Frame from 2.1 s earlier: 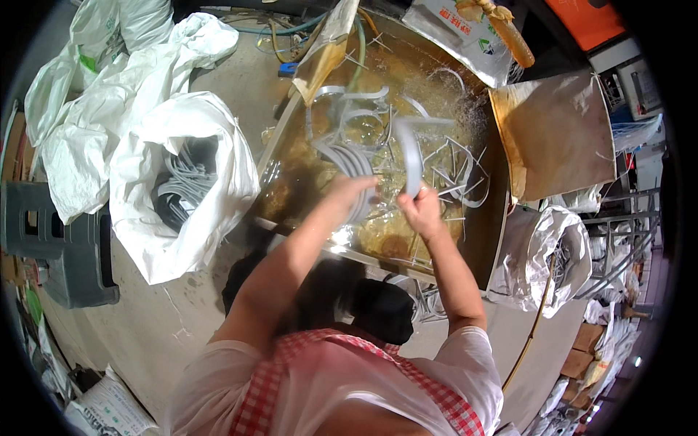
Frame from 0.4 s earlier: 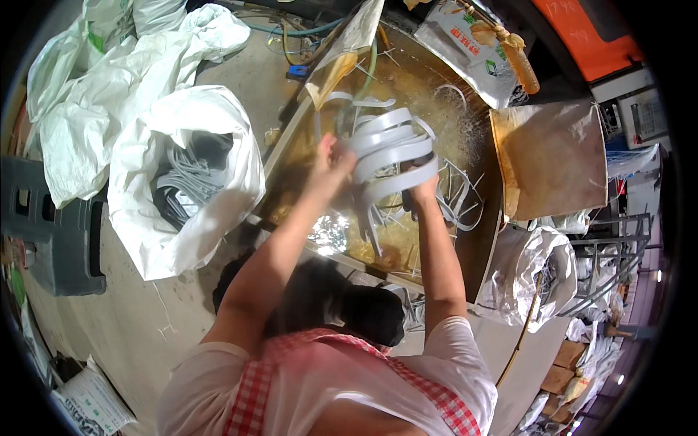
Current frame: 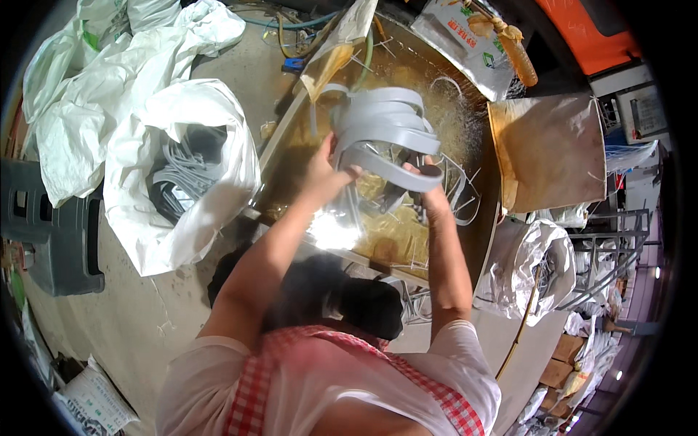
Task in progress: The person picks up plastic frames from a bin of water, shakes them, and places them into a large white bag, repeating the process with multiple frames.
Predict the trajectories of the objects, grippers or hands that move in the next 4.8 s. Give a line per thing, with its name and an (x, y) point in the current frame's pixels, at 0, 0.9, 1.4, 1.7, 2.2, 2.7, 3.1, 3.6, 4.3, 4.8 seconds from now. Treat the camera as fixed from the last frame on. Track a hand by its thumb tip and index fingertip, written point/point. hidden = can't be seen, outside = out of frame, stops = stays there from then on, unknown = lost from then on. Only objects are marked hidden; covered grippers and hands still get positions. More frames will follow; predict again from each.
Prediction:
large white woven bag: (181, 174) (181, 174) (191, 185) (175, 196) (180, 184) stops
bunch of gray U-shaped plastic frames: (384, 140) (342, 122) (116, 143) (178, 213) hidden hidden hidden hidden hidden hidden
bunch of gray U-shaped plastic frames: hidden hidden hidden hidden hidden hidden (338, 191) (323, 190) (312, 169) (333, 176)
left hand: (358, 167)/(341, 137) (291, 150)/(257, 115) (110, 186)/(94, 170) (157, 188)/(175, 178) (186, 192)/(185, 173) (217, 198)/(220, 183) (355, 204)/(354, 200) (340, 201)/(339, 191) (337, 180)/(329, 171) (352, 178)/(351, 179)
right hand: (405, 169)/(412, 150) (387, 190)/(394, 163) (214, 234)/(195, 226) (205, 250)/(200, 249) (213, 259)/(188, 236) (386, 206)/(387, 199) (354, 201)/(354, 197) (362, 119)/(378, 119) (355, 181)/(353, 173) (392, 194)/(394, 189)

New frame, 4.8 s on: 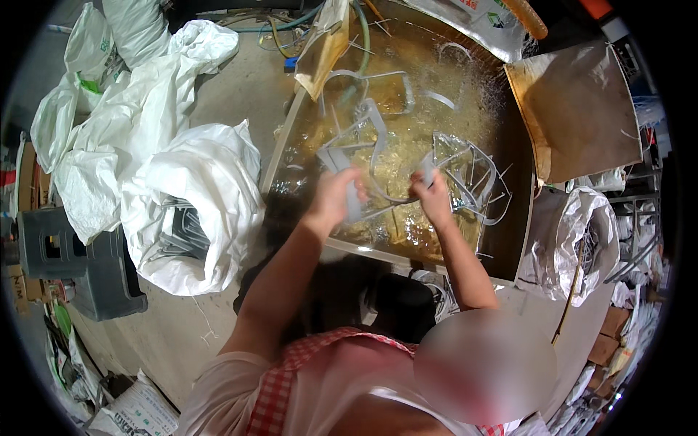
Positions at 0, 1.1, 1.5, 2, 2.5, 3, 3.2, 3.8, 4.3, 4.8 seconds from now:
bunch of gray U-shaped plastic frames: (342, 174) (322, 181) (358, 172) (321, 196) (328, 191) (342, 187) (330, 174) (340, 172) (341, 181) (340, 180)
left hand: (362, 174)/(363, 174) (341, 164)/(337, 162) (377, 194)/(374, 188) (319, 175)/(325, 172) (342, 176)/(350, 175) (344, 183)/(351, 180) (341, 170)/(340, 162) (346, 169)/(352, 159) (360, 199)/(361, 189) (368, 201)/(367, 188)
right hand: (410, 183)/(413, 177) (389, 202)/(383, 178) (382, 174)/(378, 162) (323, 179)/(315, 160) (383, 142)/(382, 138) (385, 107)/(387, 106) (381, 129)/(381, 128) (396, 148)/(393, 145) (454, 101)/(448, 106) (394, 135)/(388, 122)

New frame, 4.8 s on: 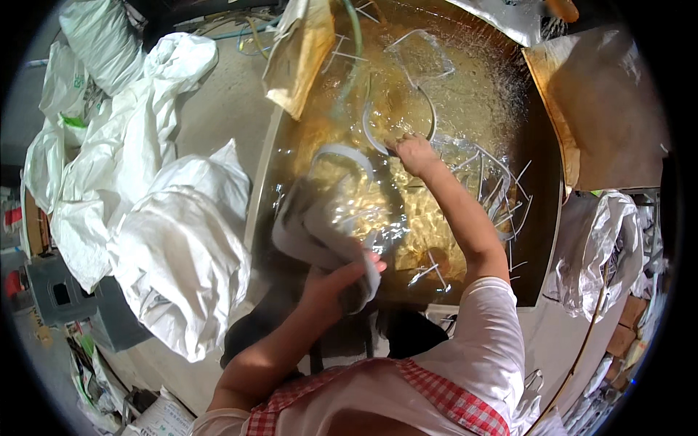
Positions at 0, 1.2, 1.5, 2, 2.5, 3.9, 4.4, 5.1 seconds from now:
bunch of gray U-shaped plastic frames: (325, 240) (342, 236) (350, 256) (382, 283) (401, 163) (333, 151) (329, 174) (224, 154)
bunch of thin gray plastic sprues: hidden hidden hidden hidden hidden (392, 212) (418, 230) (320, 242)
left hand: (361, 270)/(361, 244) (377, 248)/(378, 217) (372, 263)/(389, 226) (376, 328)/(419, 289) (369, 234)/(301, 164) (335, 205)/(312, 184) (302, 202)/(276, 165) (237, 191)/(209, 168)
right hand: (400, 147)/(391, 132) (391, 240)/(364, 238) (384, 223)/(350, 197) (379, 224)/(361, 194) (418, 165)/(418, 156) (410, 203)/(402, 182) (421, 242)/(424, 236) (338, 255)/(325, 237)

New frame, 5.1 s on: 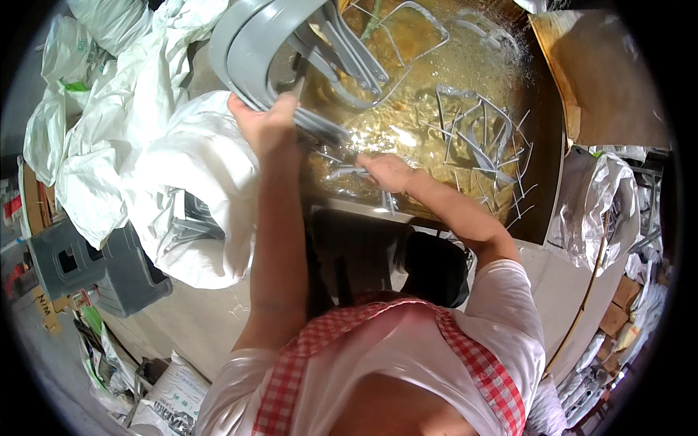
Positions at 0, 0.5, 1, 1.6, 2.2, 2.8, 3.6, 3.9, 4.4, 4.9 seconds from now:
large white woven bag: (199, 194) (199, 194) (199, 194) (199, 194) (229, 198) (215, 193) (201, 197) (203, 189) stops
bunch of gray U-shaped plastic frames: (286, 54) (318, 49) (393, 94) (408, 129) (147, 232) (221, 187) (197, 212) stops
bunch of gray U-shaped plastic frames: hidden hidden hidden hidden hidden hidden (469, 133) (469, 133) (453, 142) (412, 130)
bunch of thin gray plastic sprues: (349, 166) (359, 156) (593, 218) hidden hidden hidden hidden hidden hidden hidden
left hand: (291, 92)/(258, 77) (305, 96)/(272, 77) (367, 122)/(341, 90) (350, 207)/(291, 160) (142, 237)/(137, 234) (147, 246)/(146, 240) (256, 257)/(219, 222) (452, 226)/(461, 194) (427, 178)/(421, 150) (386, 142)/(380, 127)
right hand: (366, 178)/(353, 161) (351, 159)/(350, 146) (596, 216)/(609, 203) (456, 167)/(466, 111) (148, 197)/(135, 163) (230, 170)/(229, 159) (232, 176)/(230, 155) (464, 170)/(468, 160) (436, 113)/(439, 111) (505, 173)/(514, 171)

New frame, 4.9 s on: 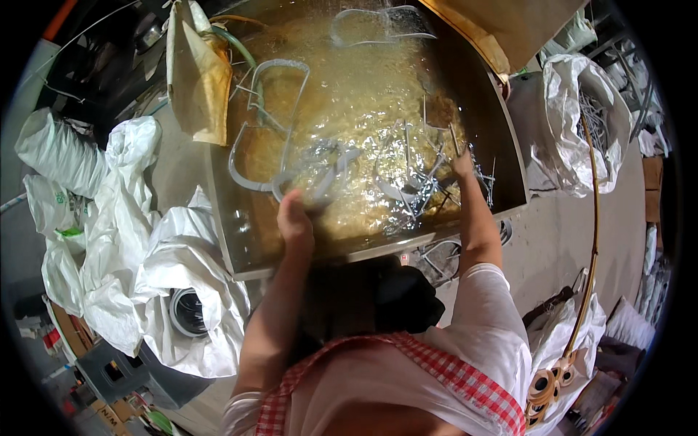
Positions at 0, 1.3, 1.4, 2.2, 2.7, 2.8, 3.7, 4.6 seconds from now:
bunch of gray U-shaped plastic frames: (314, 177) (279, 177) (277, 179) (282, 214) (282, 192) (262, 191) (261, 206) (251, 218)
bunch of thin gray plastic sprues: hidden hidden hidden hidden hidden (400, 147) (391, 182) (334, 202)
left hand: (299, 198)/(289, 188) (282, 214)/(282, 220) (279, 216)/(278, 220) (292, 218)/(291, 209) (280, 192)/(296, 177) (273, 193)/(283, 176) (286, 221)/(292, 209) (204, 229)/(223, 191)
right hand: (453, 151)/(462, 143) (387, 168)/(369, 185) (390, 164)/(368, 180) (371, 125)/(373, 111) (354, 208)/(338, 204) (357, 176)/(347, 167) (363, 168)/(366, 159) (330, 217)/(322, 173)

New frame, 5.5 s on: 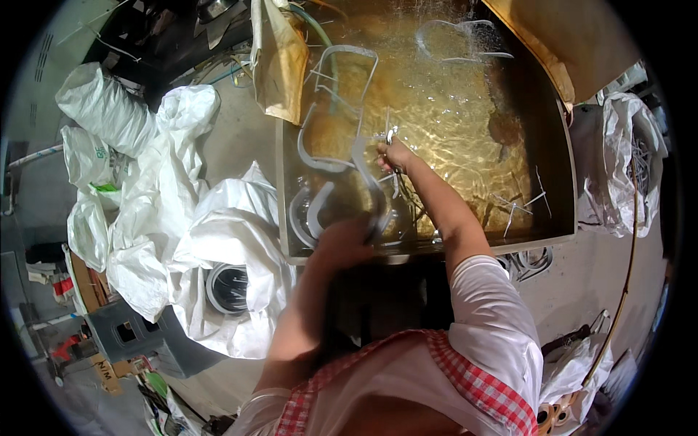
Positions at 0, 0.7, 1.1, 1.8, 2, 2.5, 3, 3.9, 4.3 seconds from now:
large white woven bag: (231, 267) (231, 267) (231, 267) (231, 267) (231, 267) (231, 267) (246, 268) (251, 242) (248, 237)
bunch of thin gray plastic sprues: (390, 161) (538, 180) (505, 201) (453, 188) (514, 164) (644, 157) hidden hidden hidden
left hand: (377, 245)/(367, 227) (369, 232)/(360, 212) (422, 233)/(416, 226) (425, 172)/(448, 183) (403, 169)/(415, 168) (388, 234)/(385, 213) (189, 286)/(162, 287) (167, 251)/(165, 248) (257, 235)/(246, 212)
right hand: (379, 144)/(378, 145) (534, 172)/(536, 172) (501, 192)/(496, 193) (449, 189)/(452, 173) (516, 160)/(520, 150) (638, 161)/(646, 148) (314, 234)/(319, 191) (242, 205)/(244, 190) (335, 221)/(338, 200)

